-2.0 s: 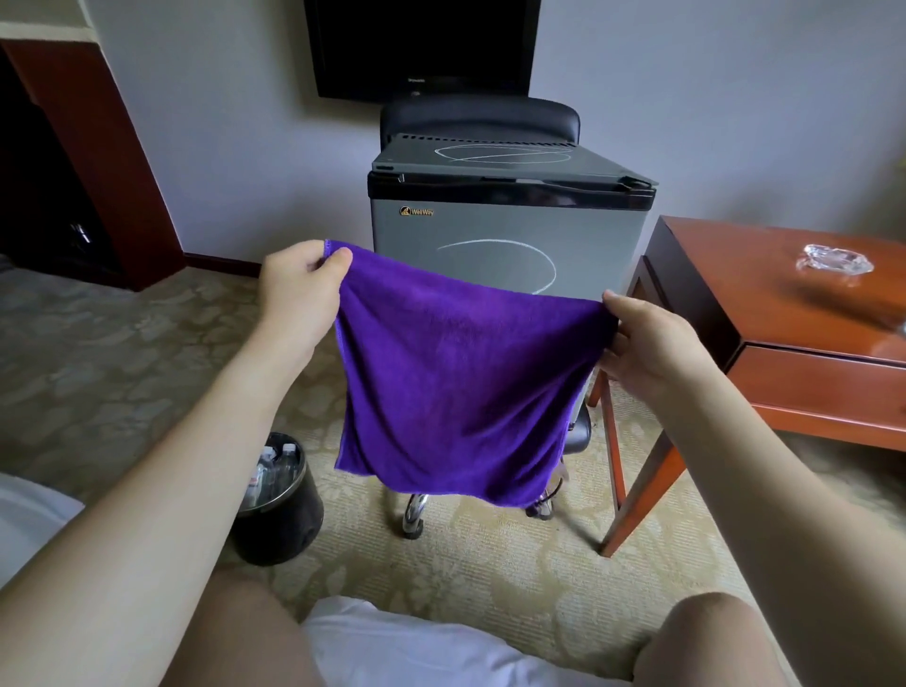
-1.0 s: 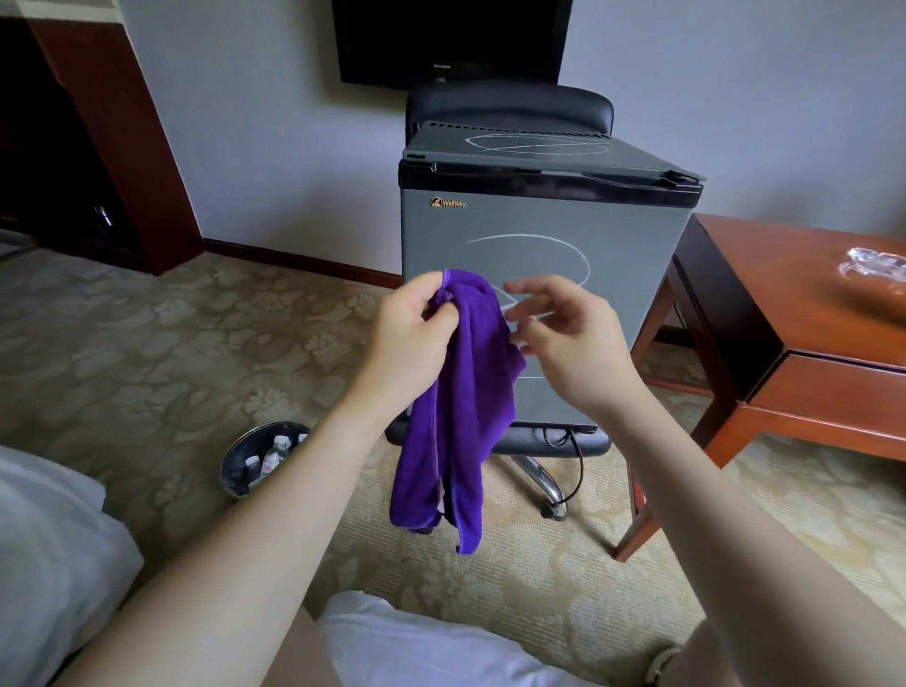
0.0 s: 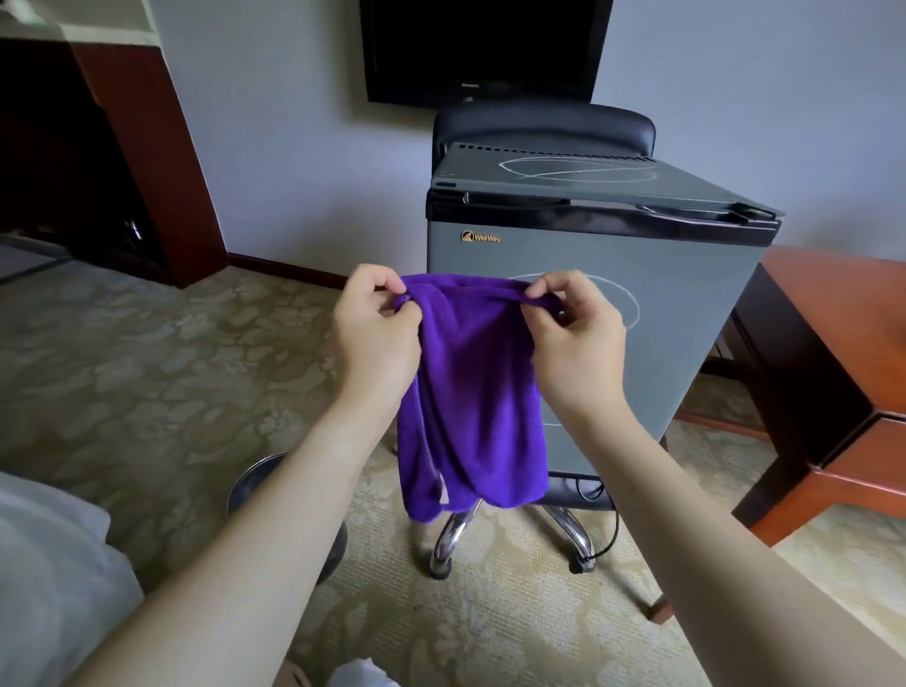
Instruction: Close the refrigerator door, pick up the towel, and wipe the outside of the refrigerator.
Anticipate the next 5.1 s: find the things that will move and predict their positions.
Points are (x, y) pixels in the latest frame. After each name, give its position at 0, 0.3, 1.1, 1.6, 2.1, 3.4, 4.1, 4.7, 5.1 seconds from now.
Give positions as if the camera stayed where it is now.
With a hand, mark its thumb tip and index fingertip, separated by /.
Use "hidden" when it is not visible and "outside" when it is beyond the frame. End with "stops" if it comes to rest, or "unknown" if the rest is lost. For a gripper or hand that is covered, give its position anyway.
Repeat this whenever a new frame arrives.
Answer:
purple towel: (473, 390) (473, 327) (462, 313) (459, 332) (467, 348) (473, 410) (475, 440) (466, 479) (470, 464)
left hand: (408, 314)/(407, 290) (467, 256)/(443, 224) (447, 250)/(432, 212) (451, 281)/(431, 247) (457, 321)/(436, 290) (464, 411)/(452, 387) (464, 444)/(457, 421) (456, 472)/(454, 463) (456, 445)/(454, 438)
right hand: (531, 307)/(529, 299) (507, 244)/(514, 219) (486, 249)/(482, 219) (496, 284)/(487, 259) (494, 321)/(489, 302) (484, 419)/(492, 399) (475, 452)/(492, 433) (491, 472)/(491, 457) (500, 452)/(495, 451)

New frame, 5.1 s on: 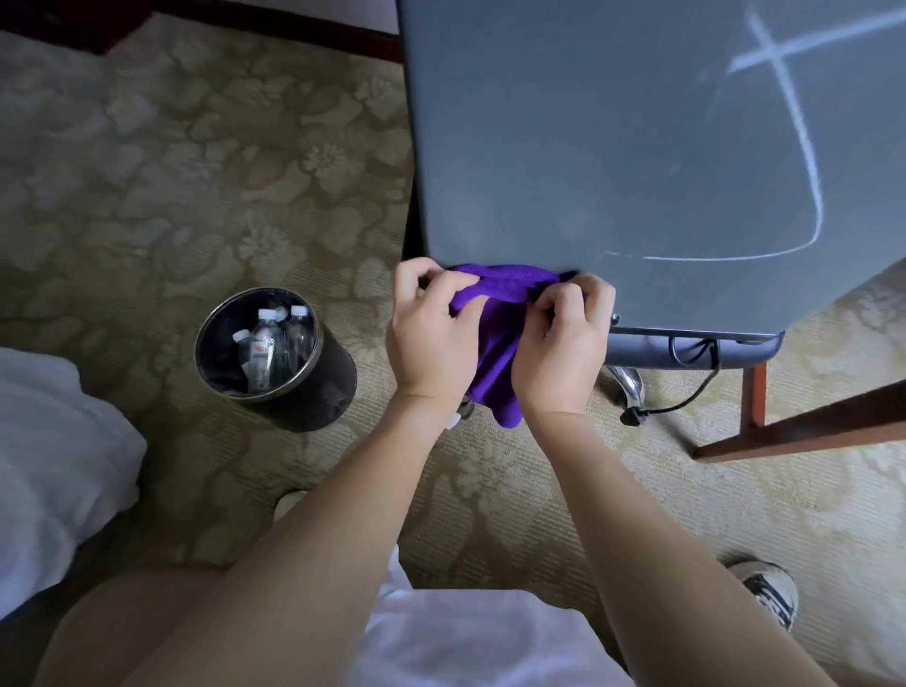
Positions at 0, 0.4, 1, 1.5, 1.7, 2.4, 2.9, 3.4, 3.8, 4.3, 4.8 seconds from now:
purple towel: (500, 329) (540, 275) (694, 46) outside outside (650, 149) (605, 248) (579, 315) (565, 345) (600, 319) (754, 149)
left hand: (475, 298)/(471, 286) (507, 200)/(500, 180) outside unknown
right hand: (550, 307)/(542, 306) (615, 209)/(606, 208) outside unknown

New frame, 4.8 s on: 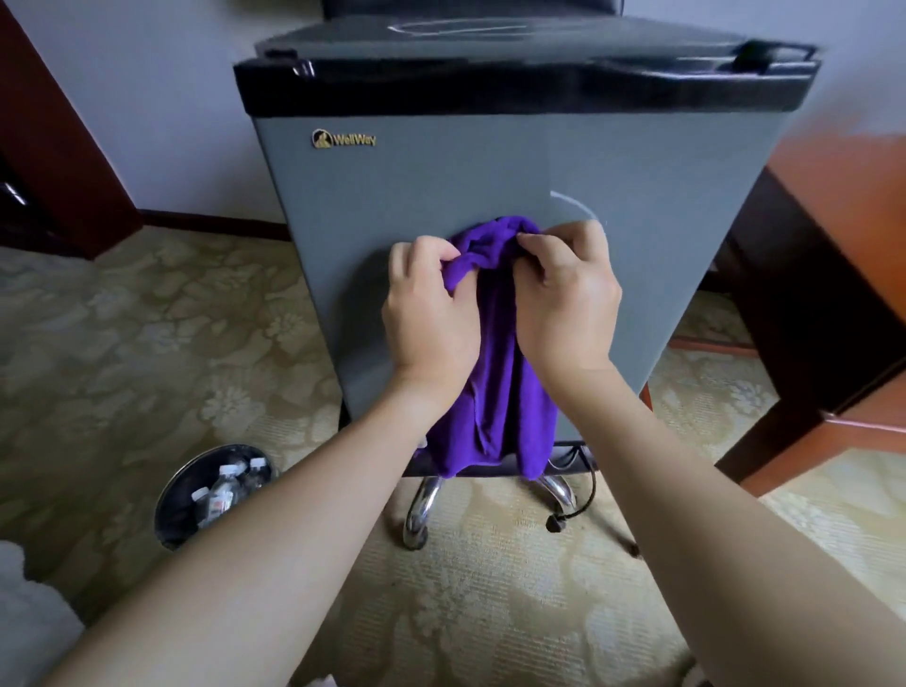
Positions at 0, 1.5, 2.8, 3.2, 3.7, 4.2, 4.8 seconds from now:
purple towel: (497, 351) (505, 387) (515, 456) (537, 417) (574, 347) (609, 261) (601, 269)
left hand: (463, 268)/(452, 264) (470, 339)/(463, 326) (486, 449)/(485, 434) (502, 393)/(498, 380) (531, 278)/(525, 267) (561, 141)/(556, 126) (549, 170)/(533, 159)
right hand: (530, 258)/(521, 239) (527, 324)/(529, 319) (536, 445)/(534, 438) (563, 391)/(560, 379) (600, 278)/(605, 262) (647, 140)/(680, 80) (623, 146)/(659, 81)

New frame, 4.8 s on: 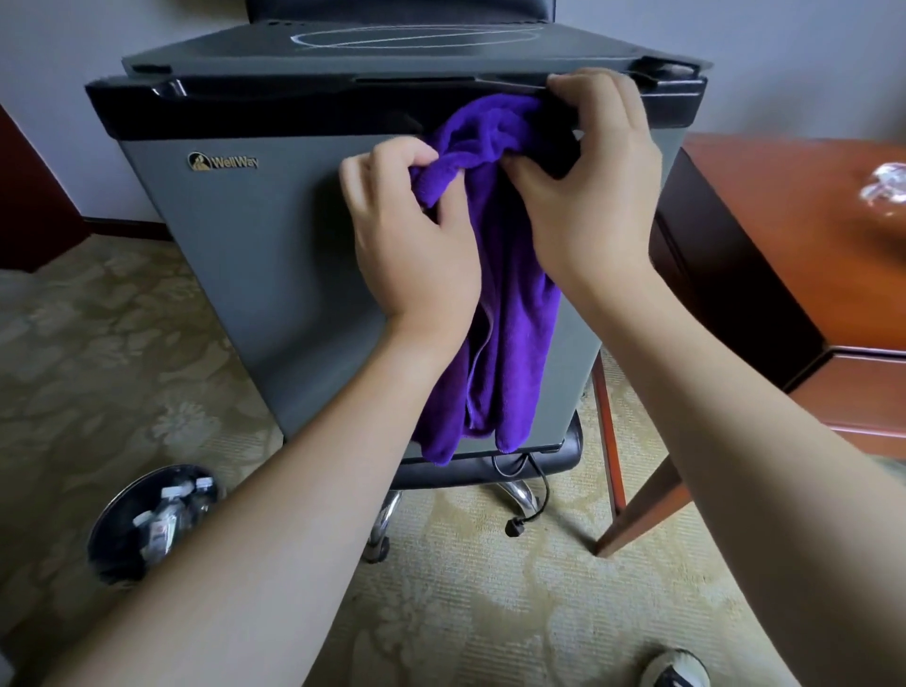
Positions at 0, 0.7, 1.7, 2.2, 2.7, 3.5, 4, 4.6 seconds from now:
purple towel: (507, 280) (480, 372) (474, 466) (485, 460) (510, 393) (570, 259) (557, 308) (547, 375)
left hand: (445, 180)/(429, 169) (436, 311)/(426, 299) (442, 458)/(439, 441) (453, 445)/(450, 431) (462, 343)/(460, 332) (515, 112)/(506, 112) (498, 223)/(496, 204) (493, 330)/(490, 314)
right hand: (517, 155)/(549, 88) (488, 305)/(520, 293) (485, 444)/(500, 443) (499, 436)/(510, 435) (534, 333)/(549, 328) (614, 105)/(642, 101) (589, 192)/(652, 176) (562, 311)/(602, 310)

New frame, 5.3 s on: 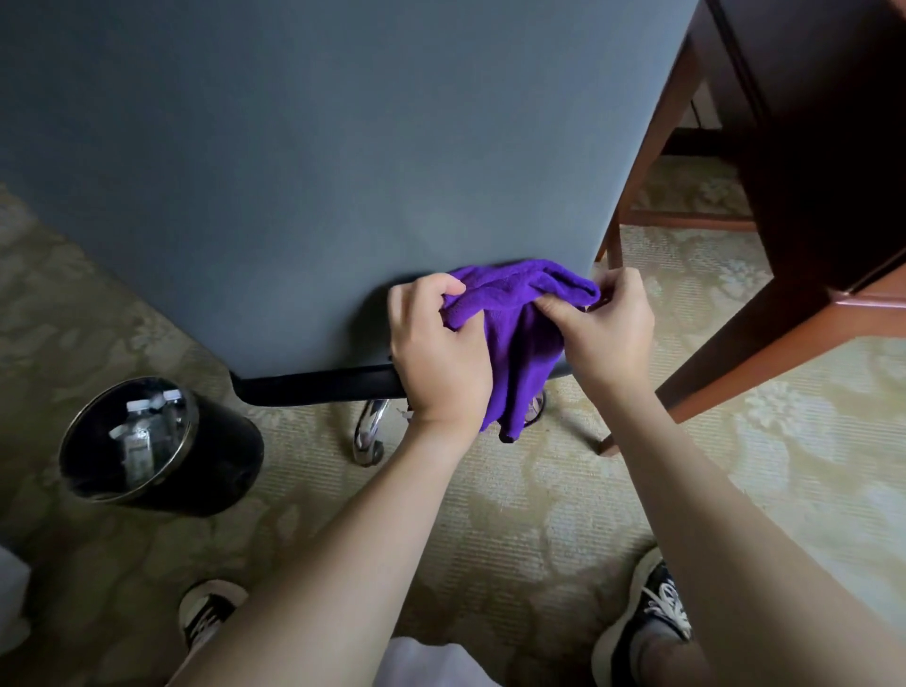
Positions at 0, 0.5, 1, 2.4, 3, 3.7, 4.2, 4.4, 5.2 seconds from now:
purple towel: (518, 336) (528, 350) (529, 297) (501, 22) (541, 168) (544, 309) (526, 369) (520, 384) (552, 306)
left hand: (456, 312)/(455, 291) (474, 330)/(472, 315) (464, 235)/(460, 212) outside outside (484, 255)/(479, 227) (482, 350)/(472, 326) (477, 370)/(467, 347) (480, 239)/(469, 221)
right hand: (535, 293)/(584, 295) (538, 314)/(583, 300) (546, 210)/(630, 139) unknown

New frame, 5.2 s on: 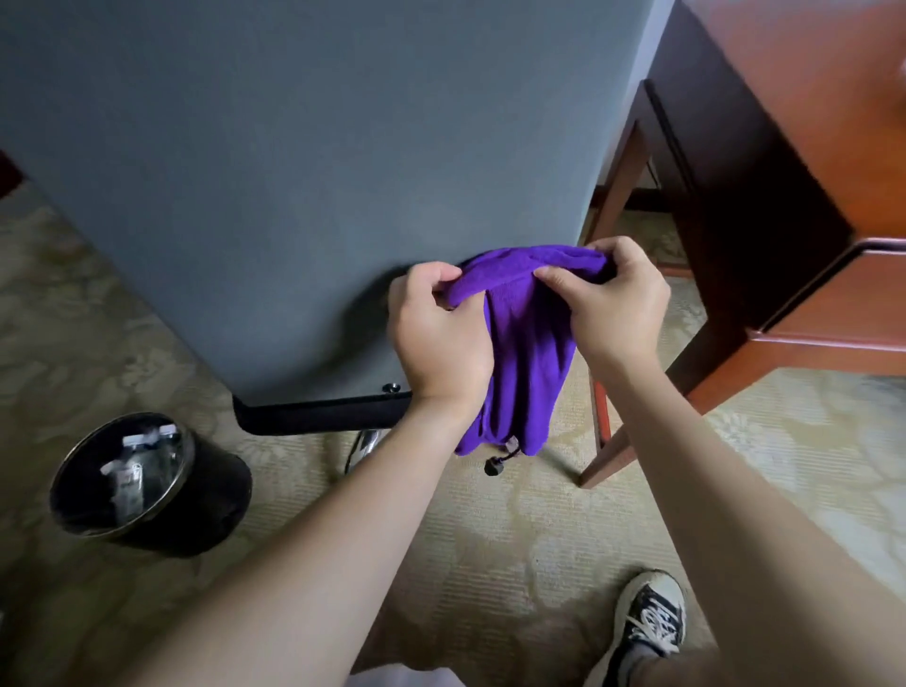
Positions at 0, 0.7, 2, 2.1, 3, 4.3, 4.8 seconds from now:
purple towel: (525, 343) (400, 91) (483, 145) (486, 130) (246, 216) (257, 194) (234, 136)
gray mini refrigerator: (340, 184) (340, 184) (377, 101) (364, 96) (394, 125) (426, 124) (386, 97)
black swivel office chair: (354, 414) (354, 414) (393, 423) (390, 425) (262, 513) (298, 413) (271, 380)
left hand: (467, 289)/(459, 276) outside outside outside outside outside outside
right hand: (537, 265)/(574, 267) outside outside outside outside outside outside

